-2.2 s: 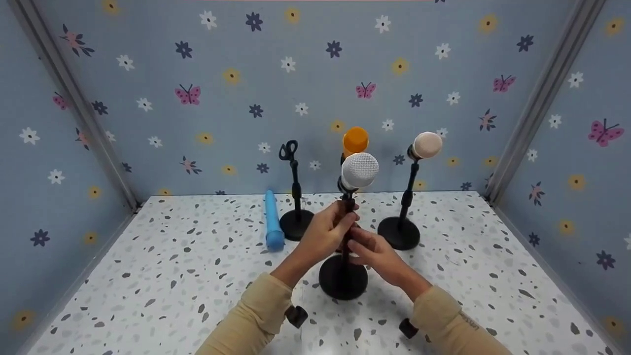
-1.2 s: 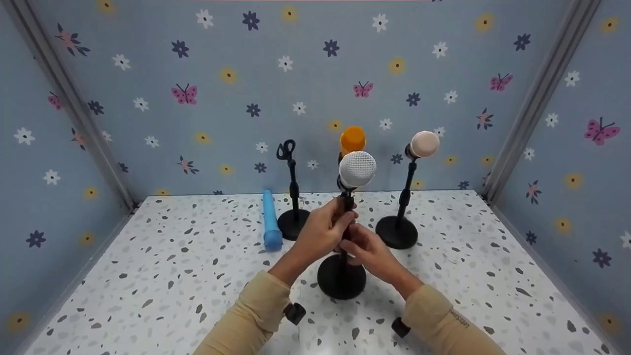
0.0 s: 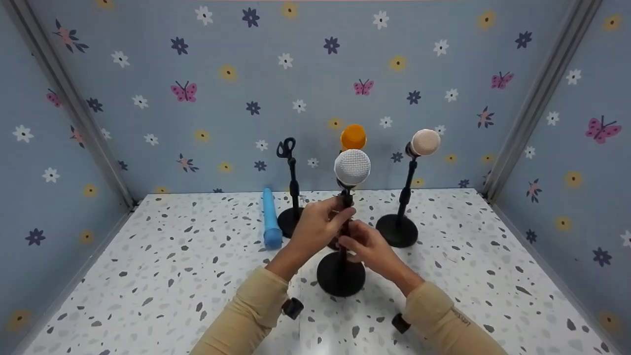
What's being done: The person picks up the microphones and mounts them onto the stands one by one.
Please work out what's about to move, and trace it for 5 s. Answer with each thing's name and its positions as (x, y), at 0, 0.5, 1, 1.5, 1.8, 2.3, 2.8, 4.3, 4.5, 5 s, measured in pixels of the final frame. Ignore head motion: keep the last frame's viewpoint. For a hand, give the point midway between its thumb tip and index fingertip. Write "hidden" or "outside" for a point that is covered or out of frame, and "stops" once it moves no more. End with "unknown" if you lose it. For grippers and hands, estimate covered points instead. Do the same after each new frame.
black stand with white microphone: (346, 217) (344, 215) (345, 215) (345, 215) (343, 216) (309, 215) (262, 214) (216, 194) stops
left hand: (346, 207) (338, 228) (336, 265) (336, 266) (331, 266) (305, 267) (266, 264) (227, 241) stops
right hand: (332, 230) (342, 249) (346, 271) (346, 271) (342, 273) (314, 268) (277, 267) (237, 248) (237, 247) (241, 241)

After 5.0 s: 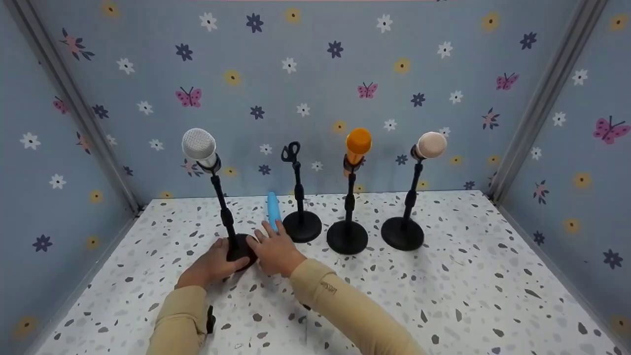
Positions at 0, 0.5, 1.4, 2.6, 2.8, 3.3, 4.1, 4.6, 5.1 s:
blue microphone: (274, 217) (273, 223) (274, 241) (275, 260) (278, 262) (278, 265) (314, 242) (349, 235) (361, 234)
right hand: (246, 245) (268, 220) (269, 240) (267, 257) (271, 261) (271, 259) (305, 250) (338, 245) (348, 242)

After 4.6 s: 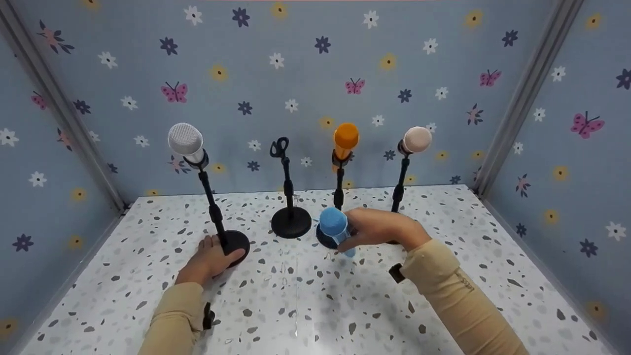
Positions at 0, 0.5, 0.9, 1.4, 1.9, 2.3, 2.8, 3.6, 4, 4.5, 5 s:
blue microphone: (337, 229) (348, 227) (352, 227) (363, 227) (366, 229) (366, 230) (367, 230) (364, 209) (366, 213) (359, 210) (358, 211)
black microphone stand with clip: (288, 188) (288, 188) (288, 188) (288, 189) (289, 189) (289, 189) (291, 200) (305, 227) (315, 233) (328, 236) (335, 239)
left hand: (222, 238) (226, 249) (253, 227) (273, 214) (283, 214) (287, 203) (290, 210) (304, 236) (314, 241) (328, 245) (335, 246)
right hand: (326, 239) (337, 236) (342, 237) (352, 238) (354, 238) (354, 238) (355, 237) (348, 211) (351, 209) (345, 211) (344, 211)

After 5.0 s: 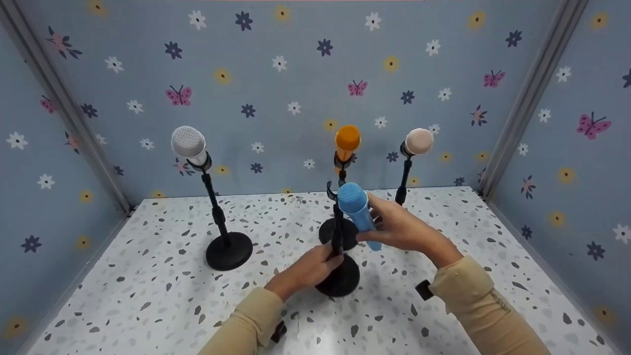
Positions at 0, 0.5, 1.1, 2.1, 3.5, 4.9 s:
blue microphone: (360, 213) (362, 203) (403, 157) (361, 160) (348, 161) (342, 179)
left hand: (338, 248) (337, 248) (338, 216) (343, 201) (338, 194) (343, 221)
right hand: (346, 213) (348, 206) (372, 158) (336, 168) (325, 170) (327, 180)

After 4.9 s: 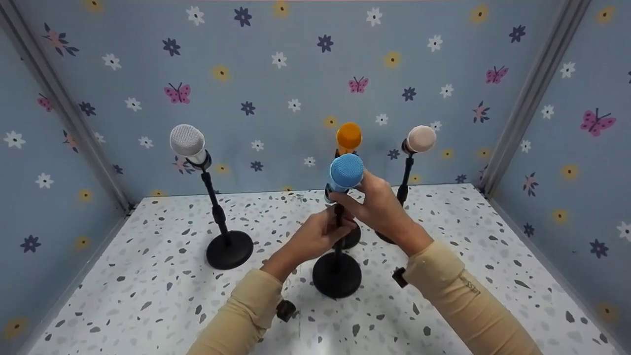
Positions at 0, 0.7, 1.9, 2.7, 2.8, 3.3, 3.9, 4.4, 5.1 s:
right hand: (328, 178) (327, 180) (346, 247) (328, 267) stops

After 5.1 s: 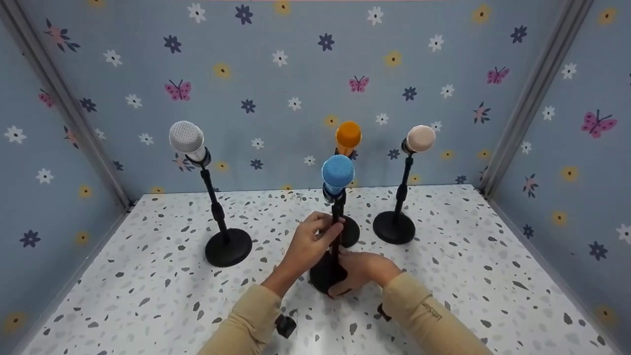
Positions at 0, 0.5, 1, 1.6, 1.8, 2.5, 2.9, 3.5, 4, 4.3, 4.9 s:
right hand: (327, 264) (327, 264) (326, 263) (326, 264) (326, 263) (328, 231) (322, 232) stops

